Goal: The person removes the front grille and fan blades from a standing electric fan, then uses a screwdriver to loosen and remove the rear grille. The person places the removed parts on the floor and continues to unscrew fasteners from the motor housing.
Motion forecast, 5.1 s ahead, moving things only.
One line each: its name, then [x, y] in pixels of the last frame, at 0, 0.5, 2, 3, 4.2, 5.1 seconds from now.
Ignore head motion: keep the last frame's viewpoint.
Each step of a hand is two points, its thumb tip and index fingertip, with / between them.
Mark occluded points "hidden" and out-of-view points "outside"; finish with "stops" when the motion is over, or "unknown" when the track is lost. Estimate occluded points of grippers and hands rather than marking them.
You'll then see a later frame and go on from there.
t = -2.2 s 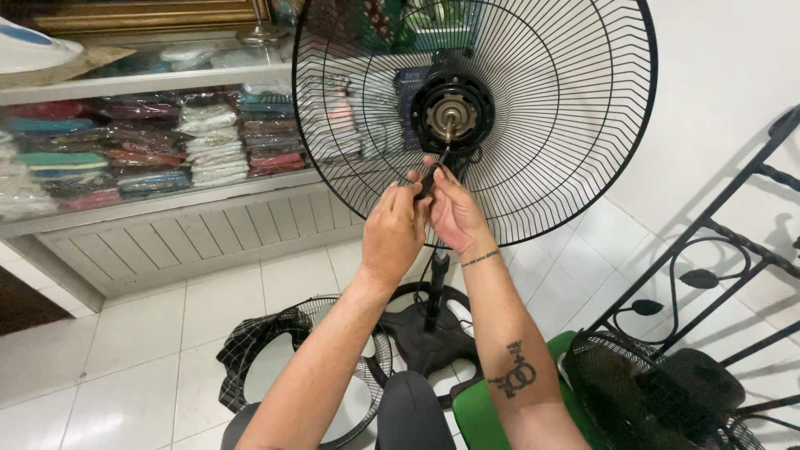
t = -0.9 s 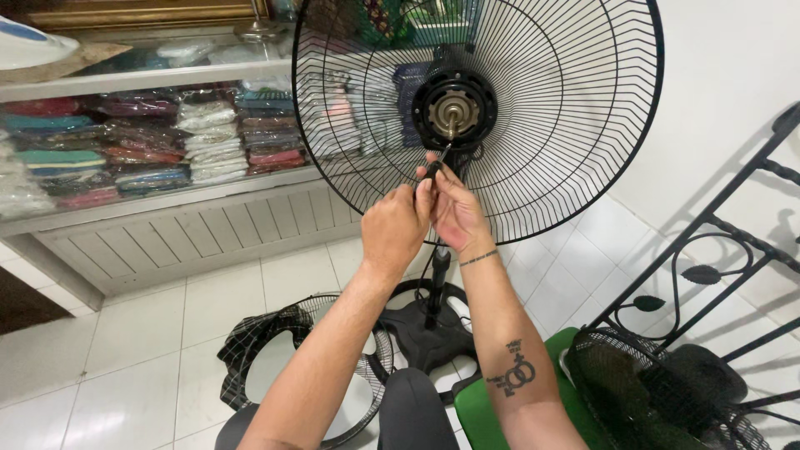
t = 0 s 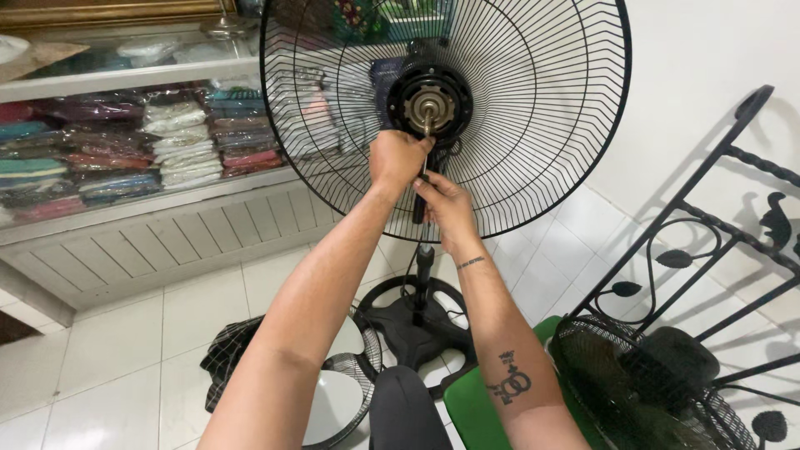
black-handled screwdriver: [421, 194] [428, 207] outside outside [443, 170] [468, 160]
black standing fan with rear grille: [429, 117] [429, 117] [429, 117] [429, 117] [461, 140] [466, 134]
left hand: [430, 140]/[417, 152] [431, 140]/[425, 144] [526, 427]/[526, 415] [544, 449]/[547, 433] [327, 142]/[267, 116] [346, 185]/[348, 162]
right hand: [418, 182]/[415, 175] [421, 185]/[420, 183] outside outside [439, 174]/[451, 170] [467, 167]/[473, 161]

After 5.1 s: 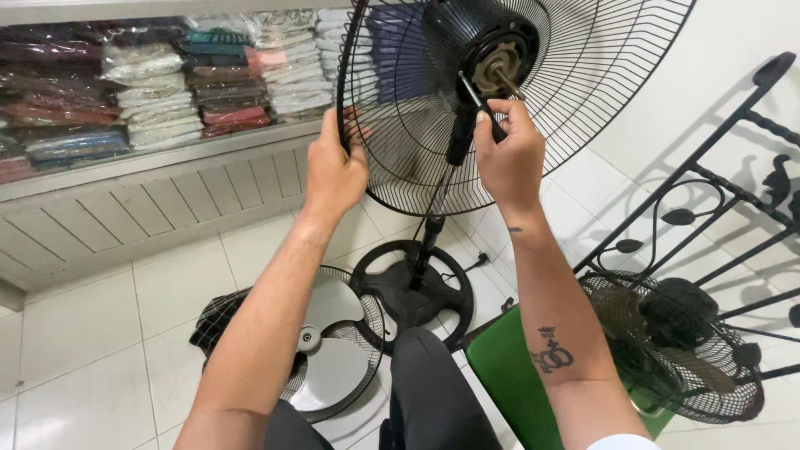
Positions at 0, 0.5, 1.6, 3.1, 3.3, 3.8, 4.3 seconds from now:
black-handled screwdriver: [482, 108] [492, 109] [500, 111] [483, 94] [485, 94] [475, 90] [478, 90]
left hand: [352, 137]/[354, 110] [360, 167]/[351, 132] [369, 171]/[357, 135] [365, 163]/[356, 122] [363, 159]/[356, 120] [357, 142]/[360, 107] [352, 139]/[331, 90]
right hand: [482, 115]/[488, 108] [492, 115]/[494, 109] [501, 114]/[502, 111] [482, 106]/[491, 103] [485, 99]/[497, 93] [475, 102]/[482, 96] [489, 79]/[497, 88]

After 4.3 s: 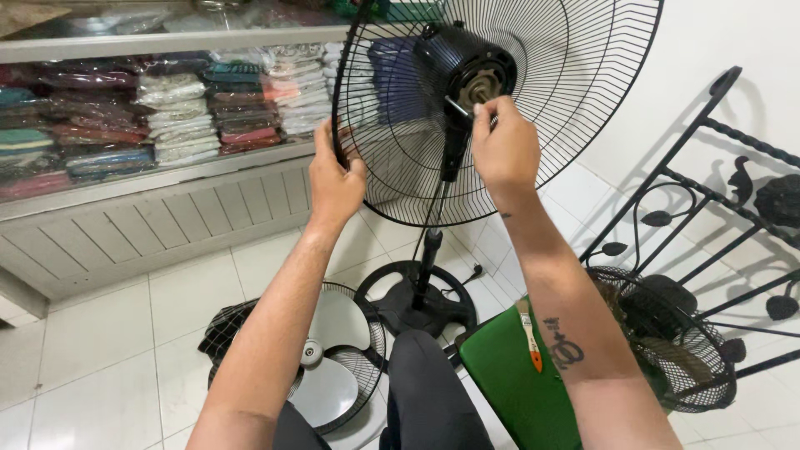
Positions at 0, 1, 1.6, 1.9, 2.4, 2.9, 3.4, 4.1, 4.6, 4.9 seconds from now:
left hand: [354, 158]/[336, 115] [392, 175]/[397, 146] [394, 173]/[400, 144] [426, 124]/[424, 91] [430, 141]/[418, 150] [402, 207]/[400, 200] [347, 165]/[334, 139] [334, 165]/[312, 129] [337, 104]/[310, 51] [337, 66]/[323, 7]
right hand: [479, 105]/[486, 113] [467, 116]/[480, 101] [464, 115]/[472, 112] [464, 125]/[473, 119] [460, 128]/[471, 113] [461, 127]/[472, 123] [469, 126]/[481, 112] [468, 124]/[479, 115] [461, 128]/[473, 118] [459, 126]/[466, 125]

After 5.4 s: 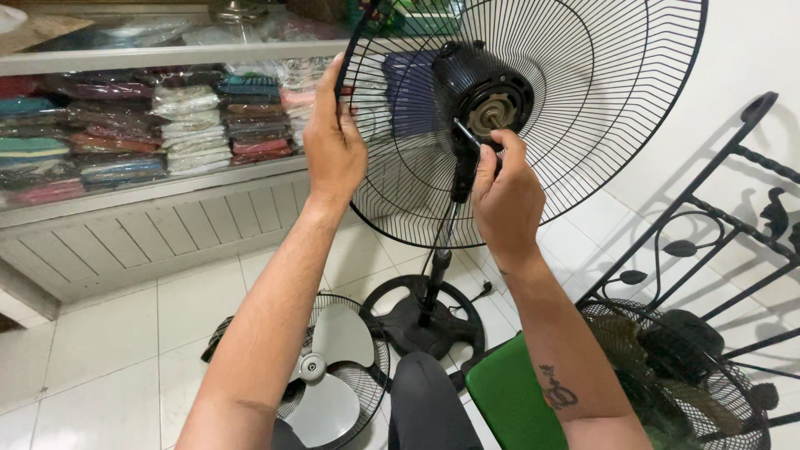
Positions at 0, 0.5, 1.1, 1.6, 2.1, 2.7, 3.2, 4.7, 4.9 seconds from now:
left hand: [339, 112]/[335, 57] [341, 140]/[327, 96] [414, 169]/[413, 140] [452, 130]/[456, 114] stops

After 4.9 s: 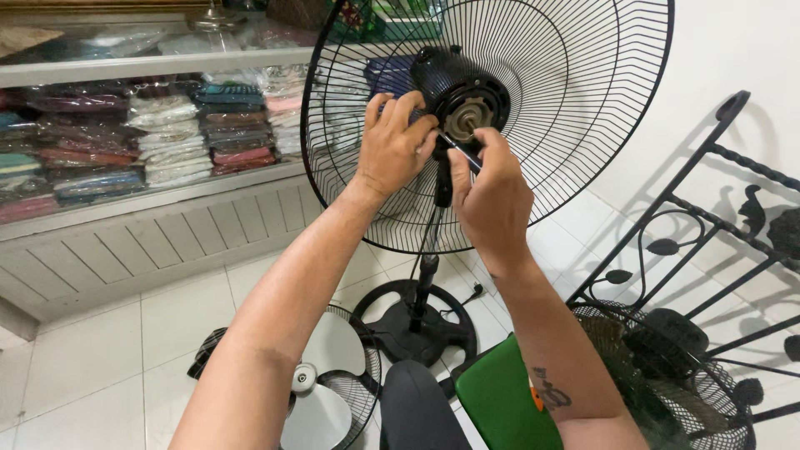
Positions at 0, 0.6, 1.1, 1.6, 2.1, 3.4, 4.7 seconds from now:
black-handled screwdriver: [461, 153] [460, 142] [479, 173] [578, 414] outside [567, 374] [506, 129]
black standing fan with rear grille: [461, 114] [461, 111] [452, 189] [452, 189] [452, 189] [452, 189] [454, 116]
left hand: [434, 136]/[436, 120] [433, 133]/[432, 121] [448, 150]/[447, 140] [534, 376]/[535, 365] [559, 433]/[562, 427] [547, 334]/[555, 322] [486, 165]/[481, 116]
right hand: [456, 150]/[478, 131] [463, 145]/[471, 139] [481, 178]/[489, 169] [584, 422]/[589, 415] outside [569, 380]/[571, 372] [505, 137]/[516, 129]

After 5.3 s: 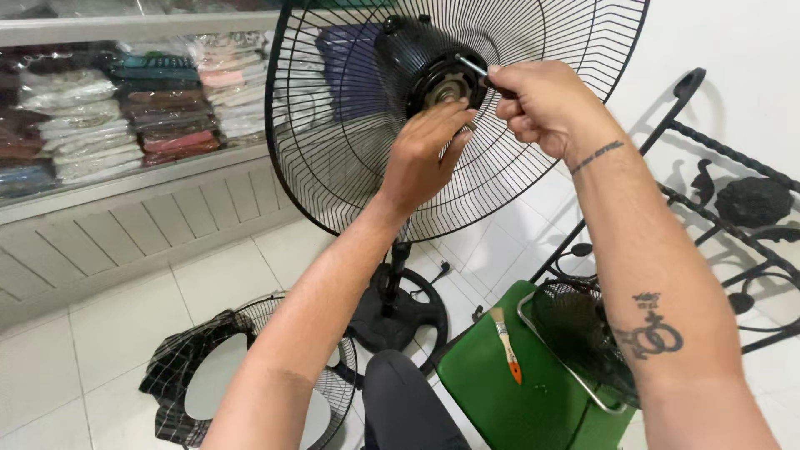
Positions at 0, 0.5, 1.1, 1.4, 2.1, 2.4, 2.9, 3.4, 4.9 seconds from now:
black-handled screwdriver: [490, 77] [494, 70] [496, 80] [508, 76] [496, 72] [493, 74] [489, 74] [497, 82] [501, 76]
left hand: [470, 135]/[470, 111] [466, 138]/[477, 107] [427, 147]/[425, 103] [323, 169]/[247, 149] [341, 192]/[352, 197] [337, 193]/[349, 196] [335, 193]/[345, 194] [334, 190]/[345, 191] [341, 195]/[352, 196]
right hand: [497, 73]/[491, 85] [497, 70]/[505, 59] [498, 76]/[514, 88] [491, 70]/[511, 72] [487, 66]/[512, 72] [499, 58]/[515, 50] [499, 60]/[511, 58] [501, 76]/[517, 53] [500, 70]/[532, 42]

